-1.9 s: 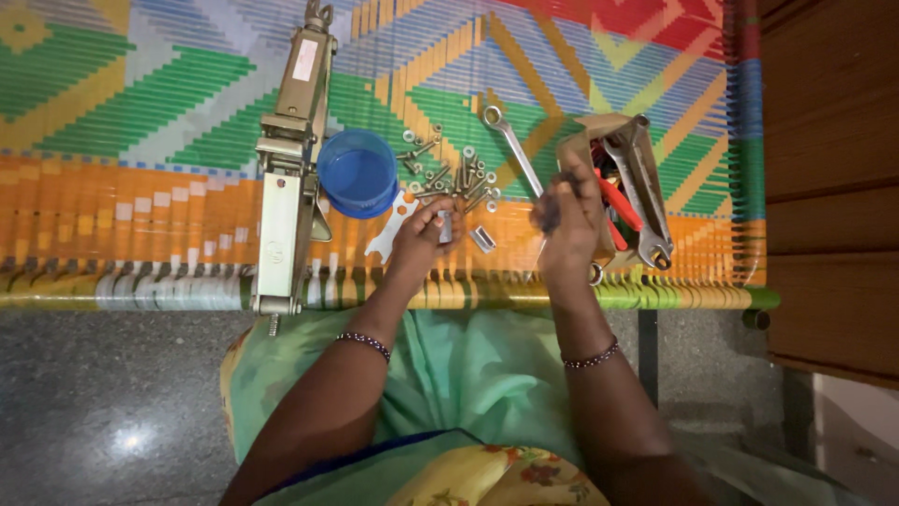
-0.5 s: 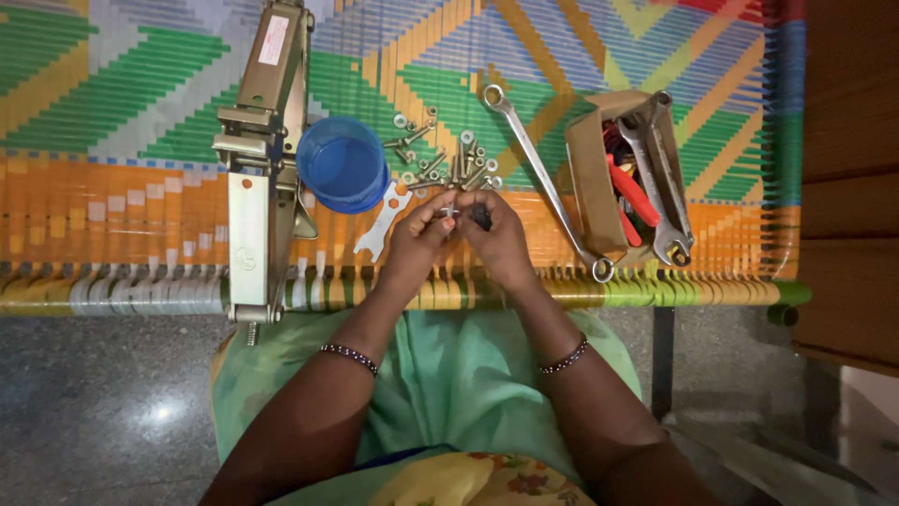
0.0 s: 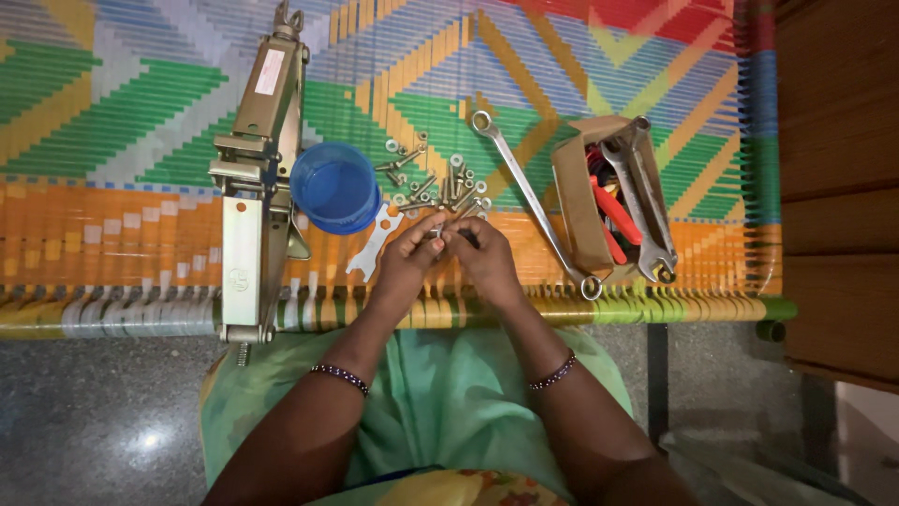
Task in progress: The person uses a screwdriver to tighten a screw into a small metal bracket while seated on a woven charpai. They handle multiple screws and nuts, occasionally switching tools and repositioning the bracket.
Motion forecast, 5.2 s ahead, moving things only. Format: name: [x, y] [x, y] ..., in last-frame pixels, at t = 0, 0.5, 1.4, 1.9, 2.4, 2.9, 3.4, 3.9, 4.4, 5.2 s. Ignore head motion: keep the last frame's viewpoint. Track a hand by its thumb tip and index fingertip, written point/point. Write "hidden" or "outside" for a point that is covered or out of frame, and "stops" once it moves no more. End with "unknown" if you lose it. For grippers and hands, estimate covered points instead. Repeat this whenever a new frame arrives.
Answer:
black-handled screwdriver: [469, 238] [470, 239] [454, 249] [472, 239] [489, 229] [506, 220] [511, 208] [498, 214] [498, 215] [485, 222]
left hand: [441, 243]/[442, 216] [424, 231]/[429, 211] [417, 229]/[426, 209] [418, 231]/[428, 212] [416, 229]/[430, 213] stops
right hand: [449, 235]/[449, 233] [446, 240]/[446, 235] [439, 250]/[442, 237] [430, 248]/[436, 244] [429, 249]/[434, 243] [494, 224]/[501, 186] [509, 210]/[519, 175] [496, 218]/[510, 191] [493, 218]/[511, 198] [479, 230]/[495, 193]

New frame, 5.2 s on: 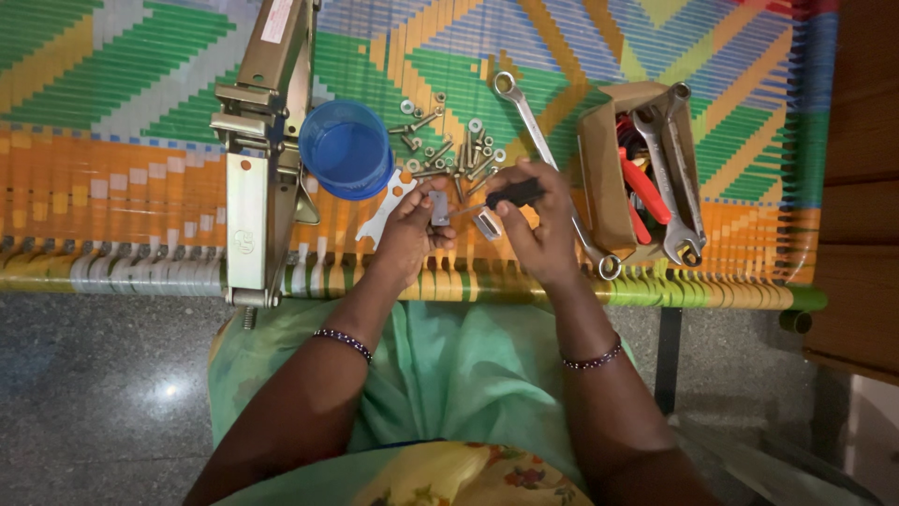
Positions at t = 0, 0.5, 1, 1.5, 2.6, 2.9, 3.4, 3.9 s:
black-handled screwdriver: [508, 195] [505, 197] [506, 199] [500, 196] [520, 177] [521, 175] [515, 176] [511, 181]
right hand: [501, 203]/[521, 163] [495, 203]/[515, 163] [487, 204]/[512, 166] [499, 207]/[509, 161] [519, 183]/[549, 135] [523, 181]/[556, 127] [516, 183]/[546, 134] [507, 191]/[533, 148]

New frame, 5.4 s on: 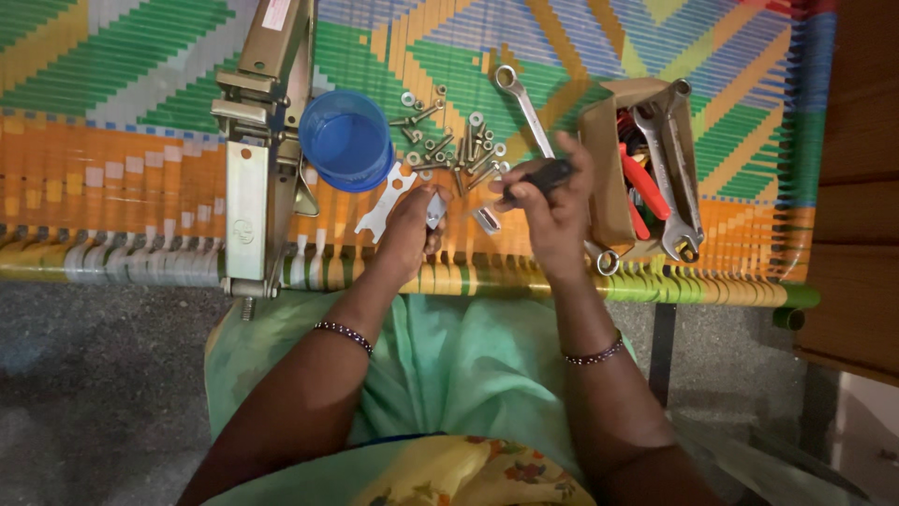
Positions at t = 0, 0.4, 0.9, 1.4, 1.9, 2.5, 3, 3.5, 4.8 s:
black-handled screwdriver: [530, 181] [520, 179] [515, 182] [516, 187] [513, 188] [509, 191] [510, 186] [514, 195] [512, 202]
right hand: [518, 185]/[560, 132] [508, 190]/[546, 137] [503, 192]/[539, 152] [503, 198]/[535, 155] [499, 201]/[530, 160] [496, 201]/[525, 166] [523, 193]/[547, 132] [503, 199]/[529, 178] [520, 203]/[520, 191]

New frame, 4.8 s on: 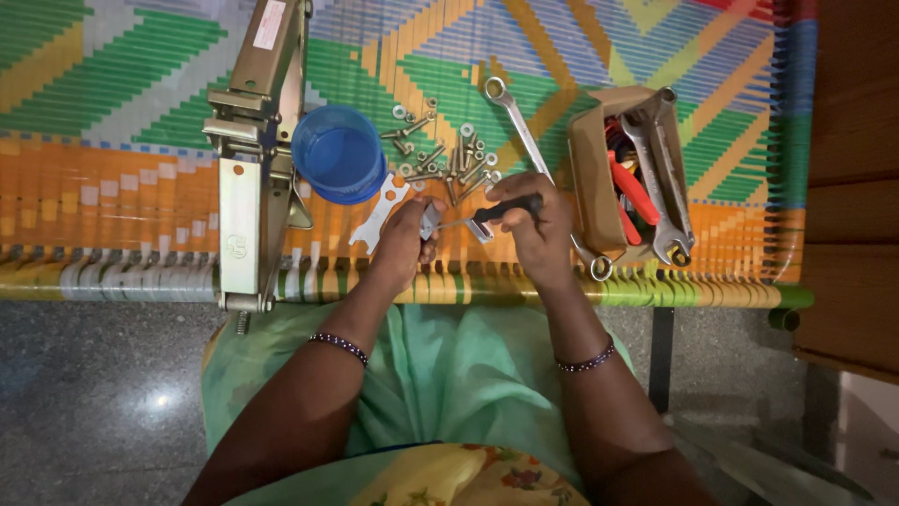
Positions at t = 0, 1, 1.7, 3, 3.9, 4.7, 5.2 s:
right hand: [508, 210]/[508, 198] [486, 211]/[504, 196] [472, 215]/[500, 188] [500, 212]/[510, 163] [482, 217]/[496, 164] [479, 218]/[502, 204] [502, 211]/[499, 183]

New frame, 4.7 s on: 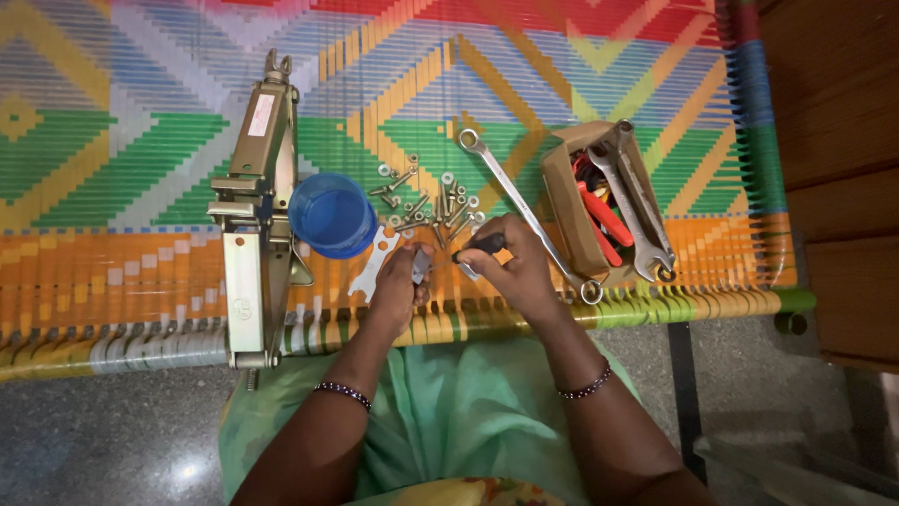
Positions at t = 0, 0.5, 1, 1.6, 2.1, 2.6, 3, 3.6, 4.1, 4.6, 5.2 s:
right hand: [462, 257]/[481, 242] [479, 249]/[474, 223] [472, 251]/[484, 246] [466, 250]/[484, 235] [476, 250]/[474, 227] [472, 252]/[478, 241] [486, 242]/[485, 233] [492, 241]/[487, 234] [470, 252]/[485, 236] [475, 257]/[481, 239] [458, 263]/[470, 233]

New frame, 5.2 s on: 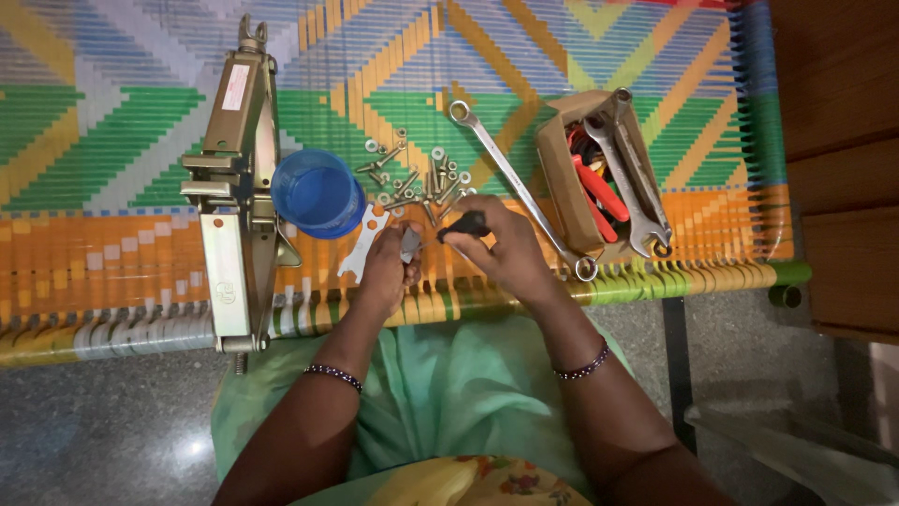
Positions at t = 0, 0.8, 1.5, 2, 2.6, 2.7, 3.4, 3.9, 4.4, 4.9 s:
right hand: [448, 241]/[460, 209] [453, 235]/[455, 198] [453, 242]/[467, 227] [452, 241]/[475, 229] [455, 246]/[458, 207] [458, 246]/[458, 215] [449, 243]/[461, 218] [451, 242]/[467, 214] [450, 239]/[462, 208] [469, 234]/[457, 202]

